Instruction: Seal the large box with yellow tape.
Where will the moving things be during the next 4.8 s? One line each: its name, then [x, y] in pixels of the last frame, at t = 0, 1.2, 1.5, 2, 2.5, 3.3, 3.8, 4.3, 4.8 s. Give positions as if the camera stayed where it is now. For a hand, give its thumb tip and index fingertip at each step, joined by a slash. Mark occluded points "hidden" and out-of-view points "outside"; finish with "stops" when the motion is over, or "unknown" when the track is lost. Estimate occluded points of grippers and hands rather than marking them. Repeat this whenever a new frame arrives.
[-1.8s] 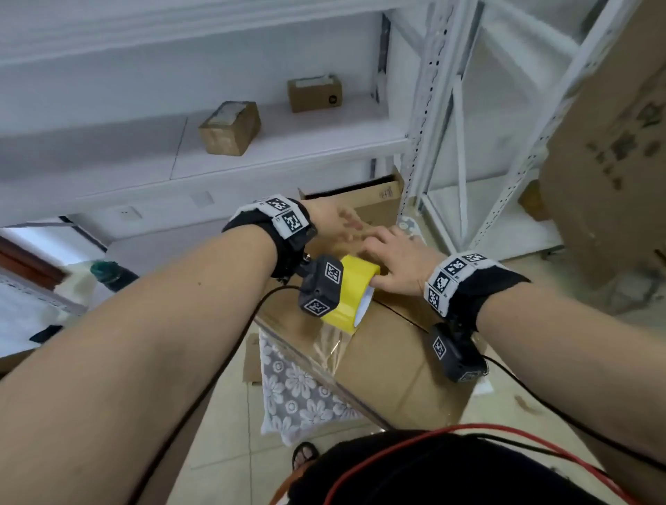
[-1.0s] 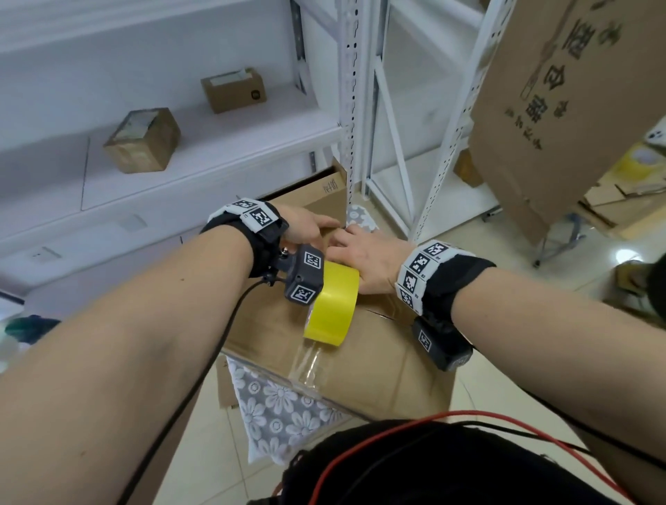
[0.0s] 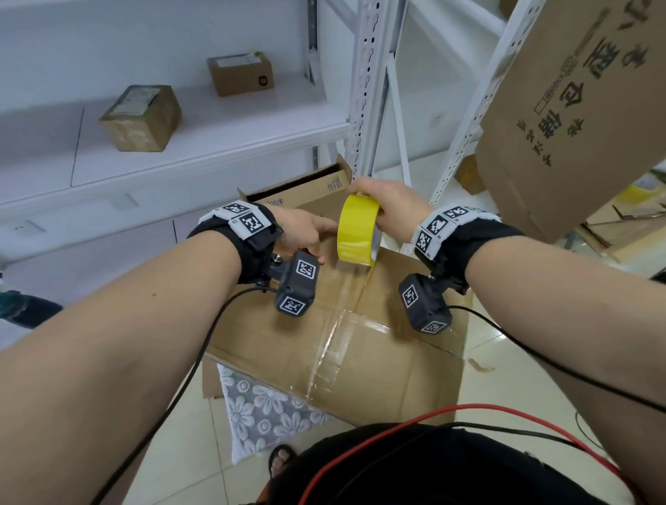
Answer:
yellow tape roll: [359, 230] [383, 217] [384, 225] [386, 231] [387, 232] [372, 236] [405, 220] [408, 206] [402, 212]
large cardboard box: [343, 328] [359, 332] [361, 332] [365, 336] [367, 331] [358, 332] [378, 338] [362, 340] [356, 369]
left hand: [318, 263]/[345, 237] [326, 255]/[350, 237] [324, 258]/[351, 241] [331, 271]/[371, 249] [399, 304]/[373, 253] [349, 347]/[338, 356] [388, 219]/[376, 197] [395, 232]/[385, 220] [397, 243]/[382, 226]
right hand: [373, 212]/[348, 195] [398, 208]/[370, 194] [382, 216]/[374, 208] [381, 222]/[374, 210] [391, 225]/[372, 210] [377, 253]/[362, 211] [399, 234]/[375, 205] [395, 274]/[401, 273] [383, 216]/[379, 234]

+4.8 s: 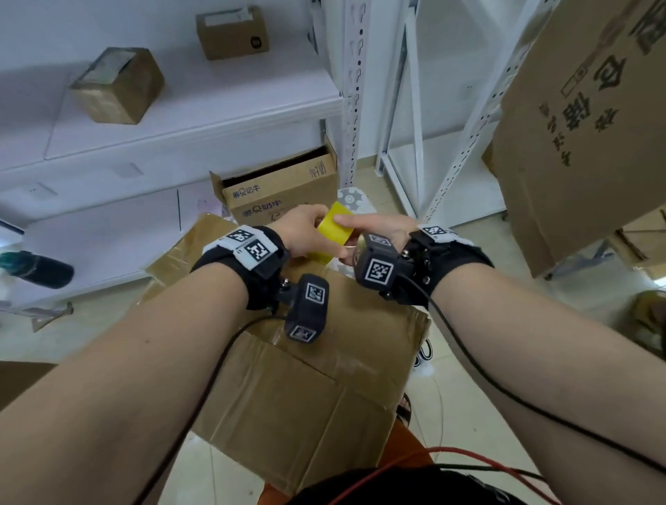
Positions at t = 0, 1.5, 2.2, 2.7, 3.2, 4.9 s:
yellow tape roll: [334, 229] [338, 250] hidden hidden hidden [316, 247]
black and white scissors: [423, 351] [423, 351] [423, 351] [423, 351] [414, 320] [390, 290]
left hand: [349, 255]/[338, 232] [333, 268]/[314, 274] [438, 222]/[434, 231] unknown
right hand: [336, 222]/[330, 243] [357, 241]/[363, 249] [451, 287]/[452, 291] unknown

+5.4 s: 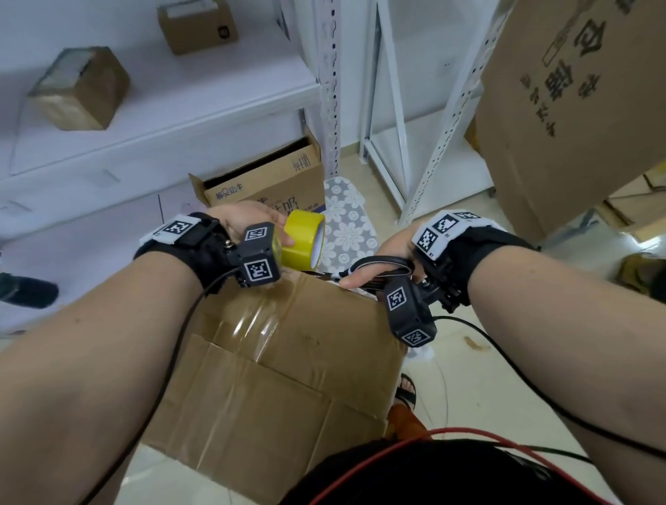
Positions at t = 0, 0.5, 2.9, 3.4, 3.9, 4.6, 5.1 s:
yellow tape roll: [303, 239] [299, 226] [151, 270] [159, 264] [165, 265] [166, 304] [135, 320]
black and white scissors: [359, 272] [343, 267] hidden hidden hidden hidden hidden
left hand: [300, 253]/[305, 247] [288, 228]/[284, 221] [93, 222]/[109, 240] [148, 277]/[154, 237] [107, 240]/[140, 248] [99, 233]/[151, 257] [82, 259]/[107, 288]
right hand: [341, 293]/[363, 298] [331, 287]/[366, 290] [169, 317]/[152, 302] [139, 215]/[159, 239] [128, 283]/[126, 264] [91, 278]/[141, 304] [132, 312]/[126, 314]

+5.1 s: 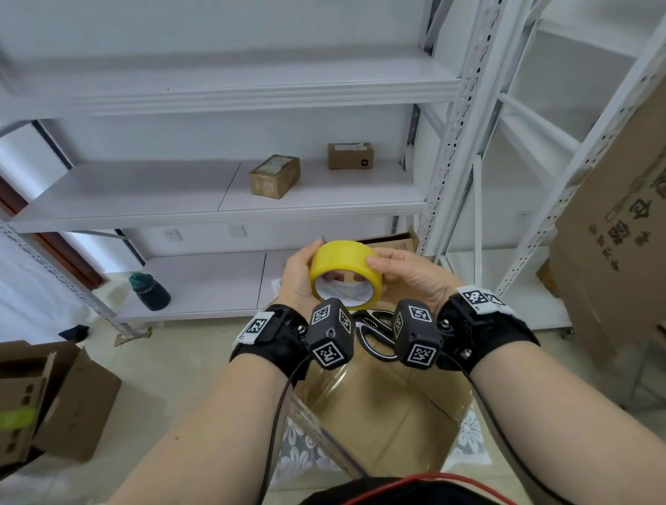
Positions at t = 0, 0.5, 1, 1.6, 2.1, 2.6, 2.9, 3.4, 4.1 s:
yellow tape roll: [346, 275] [368, 288] [383, 255] [366, 277] [364, 269] [359, 273] [356, 271] [360, 266] [359, 271]
left hand: [324, 242]/[334, 257] [368, 250]/[370, 265] [382, 265]/[372, 263] [349, 222]/[345, 255] [337, 224]/[341, 247] [343, 232]/[344, 244] [341, 237]/[346, 248] [338, 228]/[342, 240] [346, 229]/[346, 242]
right hand: [362, 263]/[354, 265] [367, 253]/[370, 264] [377, 229]/[368, 244] [364, 268]/[362, 273] [361, 245]/[361, 257] [362, 248]/[363, 261] [341, 249]/[348, 262] [347, 254]/[358, 259] [365, 250]/[363, 264]

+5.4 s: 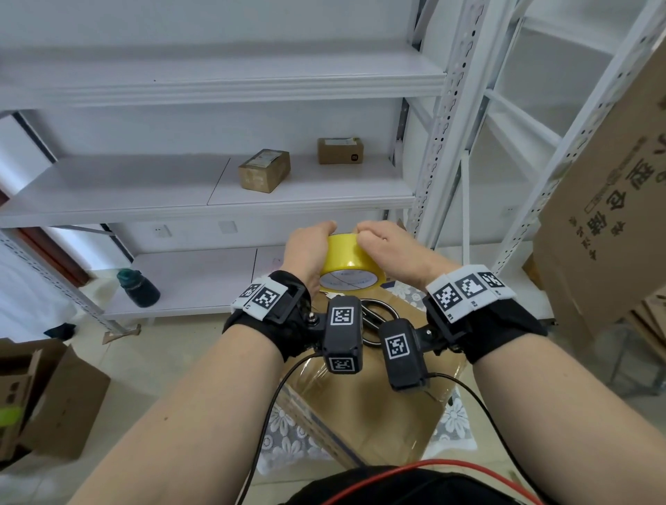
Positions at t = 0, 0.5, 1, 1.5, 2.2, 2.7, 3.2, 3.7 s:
yellow tape roll: [350, 262] [356, 256] [364, 262] [362, 242] [352, 264] [358, 266] [363, 269] [369, 250]
left hand: [336, 223]/[336, 236] [349, 200]/[349, 230] [376, 265]/[379, 260] [354, 234]/[366, 246] [324, 212]/[333, 244] [331, 212]/[338, 244] [346, 215]/[347, 249] [376, 262]/[351, 255]
right hand: [356, 234]/[359, 252] [355, 214]/[359, 233] [364, 220]/[369, 225] [363, 222]/[357, 236] [361, 257]/[355, 258] [347, 251]/[355, 261] [356, 254]/[365, 256] [359, 229]/[357, 246]

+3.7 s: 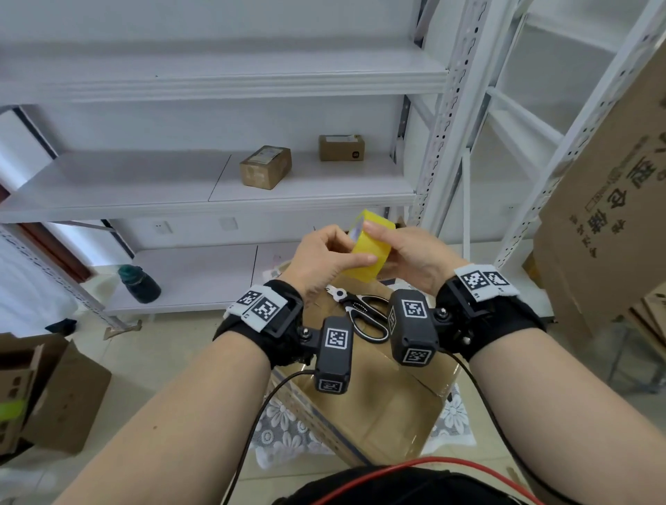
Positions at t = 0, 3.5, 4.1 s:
yellow tape roll: [370, 246] [353, 257] [363, 258]
left hand: [378, 258]/[353, 251] [336, 220]/[336, 231] [373, 250]/[369, 250]
right hand: [361, 226]/[358, 243] [364, 222]/[356, 244] [373, 206]/[384, 237]

